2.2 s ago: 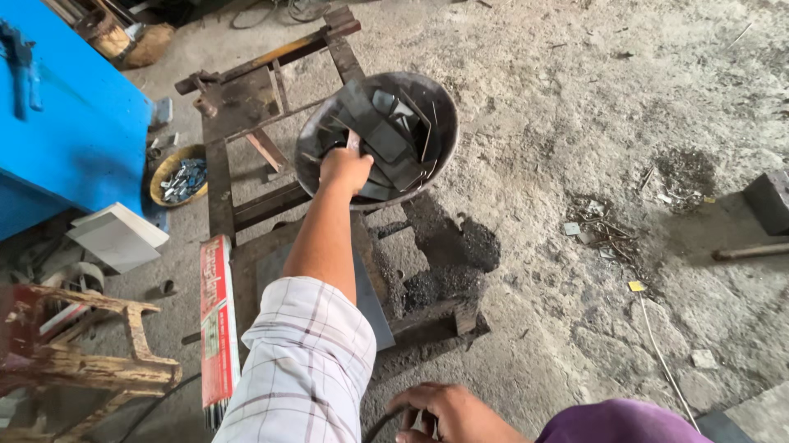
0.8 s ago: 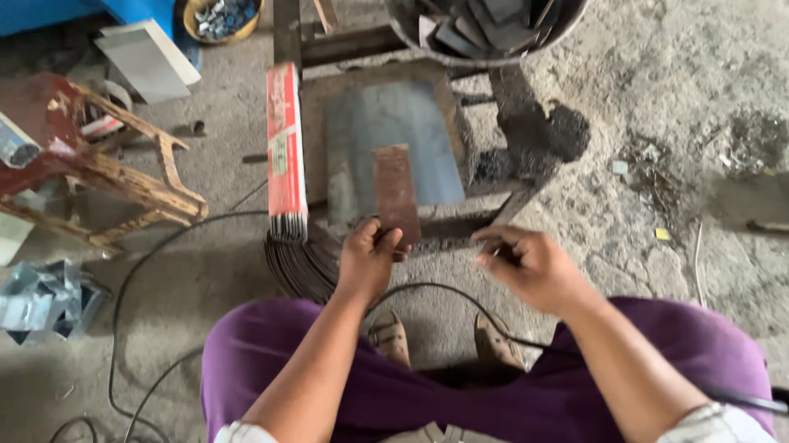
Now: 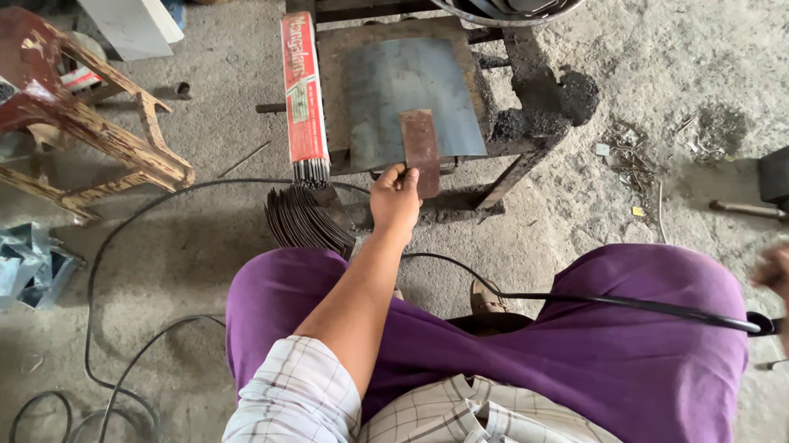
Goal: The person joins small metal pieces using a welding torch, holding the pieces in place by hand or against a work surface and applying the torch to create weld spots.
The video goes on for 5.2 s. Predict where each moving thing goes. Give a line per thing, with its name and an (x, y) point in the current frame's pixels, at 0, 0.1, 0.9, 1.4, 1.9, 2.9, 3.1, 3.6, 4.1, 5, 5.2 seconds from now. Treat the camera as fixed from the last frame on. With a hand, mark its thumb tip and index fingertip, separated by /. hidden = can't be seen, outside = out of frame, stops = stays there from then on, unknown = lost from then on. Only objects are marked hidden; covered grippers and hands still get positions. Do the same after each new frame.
black welding electrode holder with rod: hidden hidden (773, 327) outside (698, 177) (607, 195) (594, 204) (590, 202) (589, 202) (559, 213) (564, 213)

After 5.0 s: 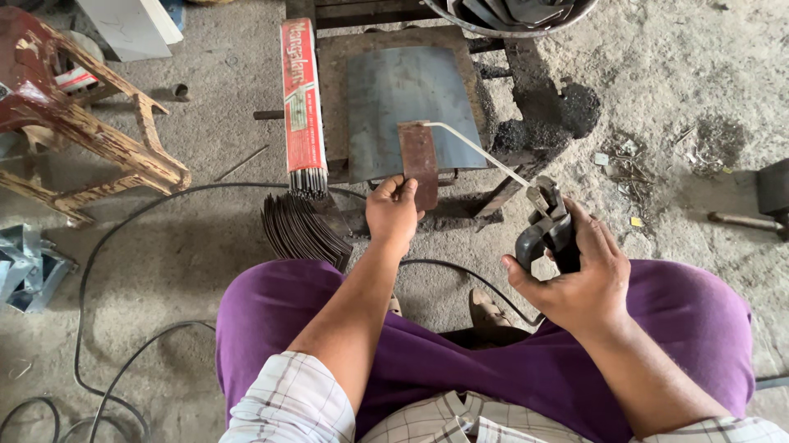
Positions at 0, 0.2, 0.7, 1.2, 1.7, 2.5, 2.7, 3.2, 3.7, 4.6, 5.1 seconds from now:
black welding electrode holder with rod: (555, 231) (560, 232) (557, 232) (581, 220) (579, 221) (579, 221) (579, 221) (581, 217) (590, 214) (614, 205) (622, 218)
left hand: (414, 181)/(414, 179) (413, 181)/(415, 180) (413, 181)/(414, 179) (414, 181)/(414, 180) (412, 183)/(408, 179) (417, 181)/(408, 177) (416, 182)/(402, 177) (416, 180)/(408, 188) (416, 178)/(408, 190) (416, 175)/(402, 198) (422, 190)/(412, 201)
right hand: (511, 260)/(564, 200) (511, 258)/(566, 201) (513, 255)/(560, 206) (533, 242)/(570, 217) (534, 239)/(569, 214) (537, 238)/(571, 211) (537, 239)/(571, 215) (537, 238)/(573, 212) (545, 232)/(577, 218) (591, 210)/(609, 198) (629, 230)/(622, 201)

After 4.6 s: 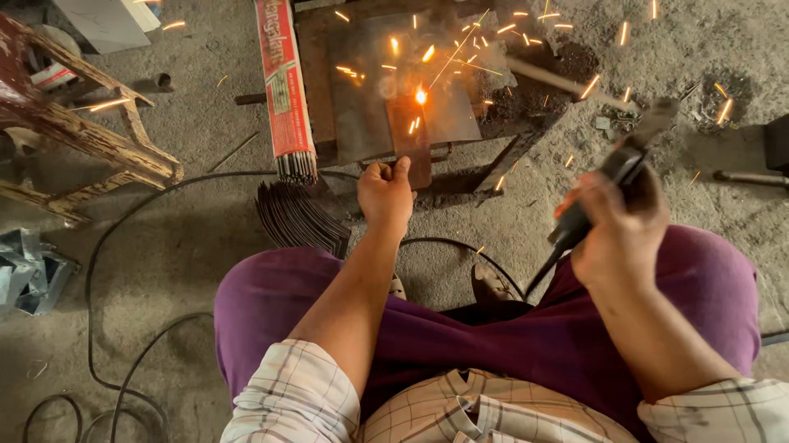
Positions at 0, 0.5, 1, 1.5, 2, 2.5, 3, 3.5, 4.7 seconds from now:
rusty rectangular metal strip: (409, 141) (415, 135) (425, 132) (436, 127) (435, 140) (449, 139) (447, 141) (445, 144) (434, 137)
black welding electrode holder with rod: (610, 175) (618, 187) (392, 336) (380, 322) (372, 313) (373, 320) (379, 311) (385, 309) (509, 222)
left hand: (406, 156)/(394, 181) (413, 172)/(405, 184) (417, 173)/(432, 176) (423, 168)/(441, 178) (425, 167)/(444, 182) (440, 165)/(441, 162) (445, 152)/(452, 158) (436, 159)/(446, 176) (423, 171)/(434, 186)
right hand: (586, 181)/(605, 167) (625, 200)/(618, 169) (409, 362)/(397, 322) (395, 352)/(384, 308) (394, 345)/(380, 306) (397, 346)/(377, 310) (398, 341)/(386, 299) (404, 340)/(392, 295) (486, 233)/(497, 211)

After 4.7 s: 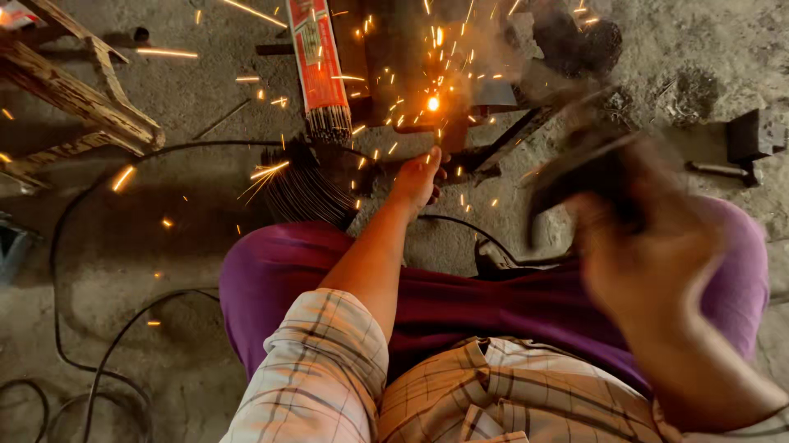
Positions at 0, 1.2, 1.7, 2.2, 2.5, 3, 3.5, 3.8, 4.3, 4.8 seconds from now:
rusty rectangular metal strip: (450, 118) (469, 103) stops
black welding electrode holder with rod: (592, 170) (621, 182) (615, 183) (611, 181) (610, 182) (615, 180) (615, 179) (613, 182) (618, 176) (595, 155)
left hand: (436, 151)/(442, 168) (406, 191)/(397, 191) (411, 210)/(404, 206) (413, 210)/(401, 206) (410, 210)/(399, 205) (412, 206)/(400, 201) (410, 204)/(398, 196) (414, 204)/(403, 200) stops
right hand: (568, 181)/(577, 161) (578, 223)/(616, 173) (575, 223)/(610, 170) (574, 220)/(606, 174) (571, 220)/(603, 174) (574, 218)/(607, 172) (576, 217)/(609, 168) (573, 219)/(606, 170) (578, 212)/(606, 169) (553, 190)/(589, 150)

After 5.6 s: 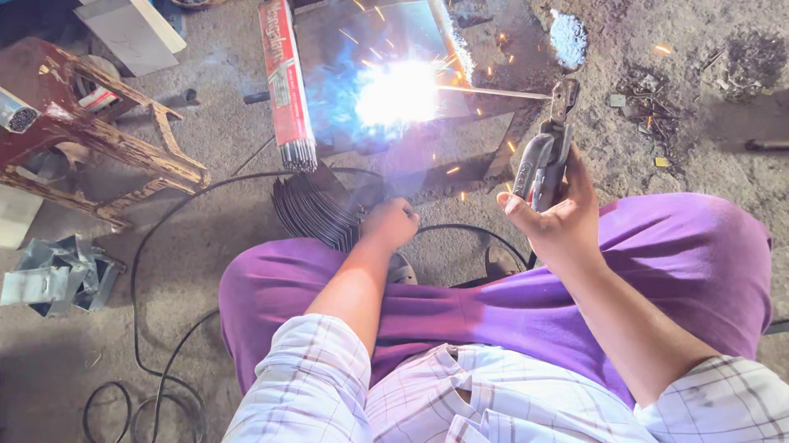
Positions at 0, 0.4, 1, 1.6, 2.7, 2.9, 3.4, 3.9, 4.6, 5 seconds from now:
black welding electrode holder with rod: (547, 156) (546, 156) (547, 157) (550, 157) (575, 139) (519, 137) (343, 223) (345, 201) (350, 190) (474, 91)
left hand: (415, 216)/(408, 213) (416, 217)/(407, 213) (416, 215)/(407, 213) (416, 212)/(408, 209) (449, 218)/(438, 195) (449, 230)/(436, 196) (474, 225)/(474, 200) (476, 217)/(463, 174) (478, 217)/(478, 189) (449, 237)/(450, 191)
right hand: (505, 200)/(541, 150) (504, 198)/(535, 153) (506, 197)/(537, 151) (507, 198)/(542, 150) (522, 180)/(564, 130) (504, 193)/(547, 108) (384, 243)/(357, 219) (381, 221)/(361, 195) (384, 216)/(365, 186) (455, 132)/(473, 96)

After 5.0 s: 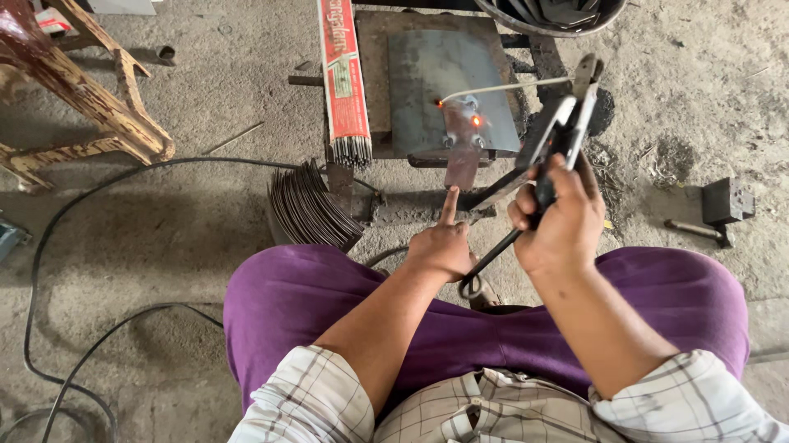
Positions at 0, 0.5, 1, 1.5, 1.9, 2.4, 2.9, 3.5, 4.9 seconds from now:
black welding electrode holder with rod: (565, 138) (469, 189) (453, 199) (440, 208) (443, 203) (444, 200) (445, 199) (450, 196) (458, 211)
left hand: (463, 260)/(464, 217) (474, 254)/(470, 211) (470, 261)/(466, 229) (483, 254)/(479, 232) (487, 251)/(484, 226) (485, 246)/(486, 223) (480, 250)/(486, 227) (475, 254)/(466, 218) (483, 261)/(485, 258)
right hand: (543, 167)/(552, 141) (470, 218)/(473, 192) (479, 216)/(492, 177) (454, 230)/(457, 191) (458, 227)/(465, 189) (460, 226)/(467, 186) (459, 227)/(469, 186) (467, 227)/(475, 185) (478, 240)/(485, 198)

